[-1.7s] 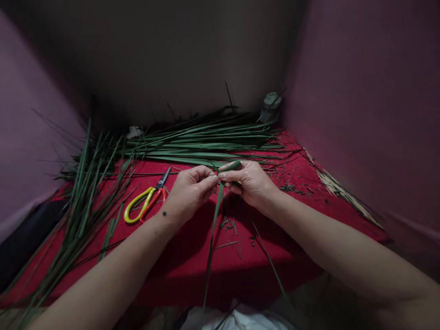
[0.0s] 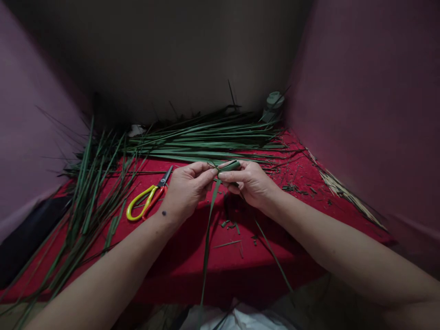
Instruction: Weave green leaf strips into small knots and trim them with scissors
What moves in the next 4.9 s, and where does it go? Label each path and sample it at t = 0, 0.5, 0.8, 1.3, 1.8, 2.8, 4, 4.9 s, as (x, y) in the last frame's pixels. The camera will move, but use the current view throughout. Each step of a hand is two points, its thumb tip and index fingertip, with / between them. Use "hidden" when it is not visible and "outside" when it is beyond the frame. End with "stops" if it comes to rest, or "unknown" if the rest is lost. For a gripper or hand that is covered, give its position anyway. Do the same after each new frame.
woven green leaf knot with trailing strips: (222, 169) (225, 169) (225, 170) (225, 172) (224, 171) (221, 177) (220, 189) (224, 172)
left hand: (220, 171)/(218, 178) (223, 173)/(219, 181) (226, 177)/(222, 179) (225, 177)/(220, 180) (223, 185)/(226, 183) (215, 176)/(218, 180) (154, 144)/(169, 132) (195, 160)/(200, 165)
right hand: (219, 175)/(222, 171) (220, 174)/(225, 172) (222, 174)/(225, 171) (221, 172)/(225, 171) (224, 169)/(227, 166) (221, 184)/(224, 176) (219, 197)/(219, 192) (222, 179)/(224, 176)

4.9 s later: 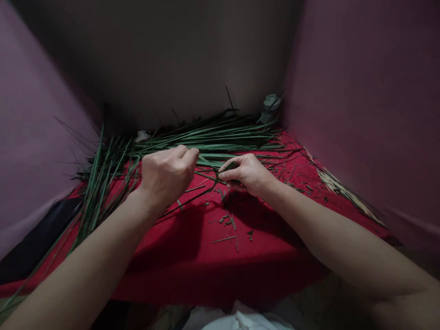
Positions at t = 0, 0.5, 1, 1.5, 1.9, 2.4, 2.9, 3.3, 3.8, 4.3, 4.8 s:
woven green leaf knot with trailing strips: (220, 171) (222, 165) (220, 167) (219, 175) (218, 175) (218, 172) (217, 171) (221, 166) (227, 160) (223, 162) (218, 168)
left hand: (192, 160)/(197, 166) (189, 157)/(183, 168) (214, 171)/(213, 167) (214, 183)/(222, 167) (213, 181)/(215, 171) (215, 173)/(210, 169) (212, 171)/(206, 173) (212, 175)/(214, 179) (205, 175)/(205, 179) (214, 178)/(221, 168) (214, 174)/(217, 172)
right hand: (218, 178)/(220, 175) (222, 169)/(225, 164) (220, 176)/(222, 171) (219, 183)/(222, 178) (220, 181)/(221, 176) (220, 178)/(221, 173) (218, 175)/(219, 169) (220, 172)/(217, 162) (227, 159)/(227, 152) (225, 163)/(224, 155) (219, 172)/(221, 167)

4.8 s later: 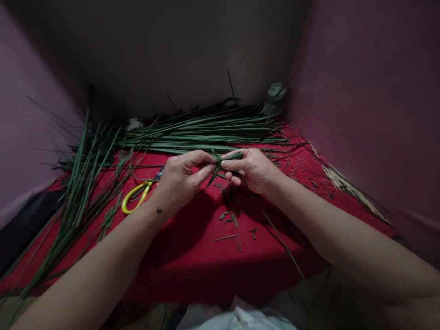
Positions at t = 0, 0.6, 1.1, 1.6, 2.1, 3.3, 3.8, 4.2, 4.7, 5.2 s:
left hand: (215, 167)/(218, 165) (216, 176)/(214, 183) (216, 174)/(220, 176) (220, 180)/(214, 187) (219, 176)/(224, 180) (221, 167)/(218, 179) (214, 161)/(212, 168) (215, 163)/(211, 174) (217, 169)/(213, 173) (219, 172)/(213, 180)
right hand: (221, 165)/(222, 159) (221, 163)/(223, 159) (219, 165)/(220, 158) (220, 167)/(224, 163) (220, 167)/(223, 166) (219, 163)/(223, 165) (220, 164)/(222, 164) (216, 166)/(220, 169) (216, 165)/(224, 170) (215, 169)/(219, 167)

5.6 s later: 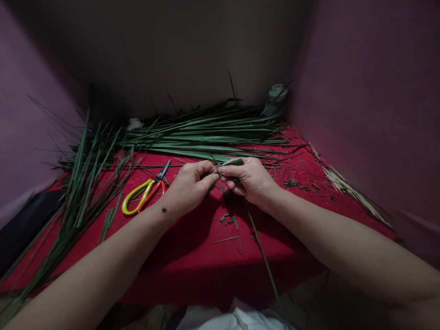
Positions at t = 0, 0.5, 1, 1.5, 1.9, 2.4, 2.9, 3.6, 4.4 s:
left hand: (221, 176)/(218, 184) (218, 176)/(214, 188) (193, 207)/(196, 199) (225, 177)/(225, 184) (226, 176)/(227, 186) (227, 178)/(225, 168) (228, 183)/(227, 184) (212, 163)/(214, 162) (221, 174)/(220, 169)
right hand: (218, 169)/(222, 172) (224, 159)/(229, 162) (224, 164)/(227, 164) (221, 166)/(227, 169) (221, 166)/(225, 169) (223, 167)/(224, 169) (222, 167)/(224, 170) (218, 170)/(219, 169) (220, 164)/(226, 164)

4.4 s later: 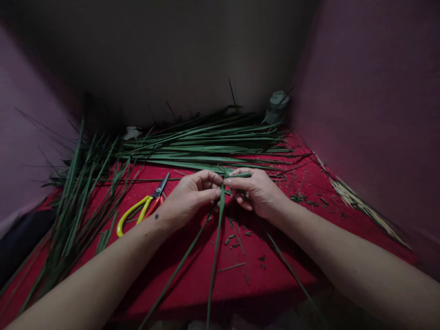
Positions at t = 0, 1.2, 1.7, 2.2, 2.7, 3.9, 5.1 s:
woven green leaf knot with trailing strips: (225, 179) (221, 185) stops
left hand: (225, 193)/(224, 186) (223, 182)/(220, 189) (223, 184)/(217, 195) (225, 187)/(218, 195) (222, 184)/(218, 195) (224, 192)/(223, 193) (226, 196)/(223, 200)
right hand: (225, 183)/(231, 181) (224, 189)/(223, 188) (223, 184)/(224, 187) (224, 184)/(225, 187) (223, 186)/(227, 192) (225, 189)/(227, 191) (218, 189)/(219, 197)

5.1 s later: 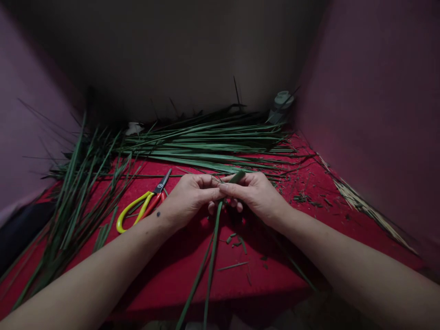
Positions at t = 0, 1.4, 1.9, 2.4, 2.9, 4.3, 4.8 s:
woven green leaf knot with trailing strips: (226, 184) (232, 179) (272, 159) (303, 141) (295, 148) (237, 179) (239, 179)
short green leaf scrap: hidden hidden hidden hidden (260, 170) (225, 173) (225, 171)
left hand: (230, 192)/(226, 197) (235, 198)/(234, 206) (234, 189)/(232, 191) (267, 181)/(273, 177) (260, 169)/(257, 173) (224, 174)/(224, 171) (241, 181)/(235, 180)
right hand: (222, 185)/(223, 194) (229, 179)/(232, 184) (272, 157)/(266, 162) (298, 139)/(297, 146) (297, 148)/(286, 153) (237, 172)/(242, 172) (238, 171)/(241, 170)

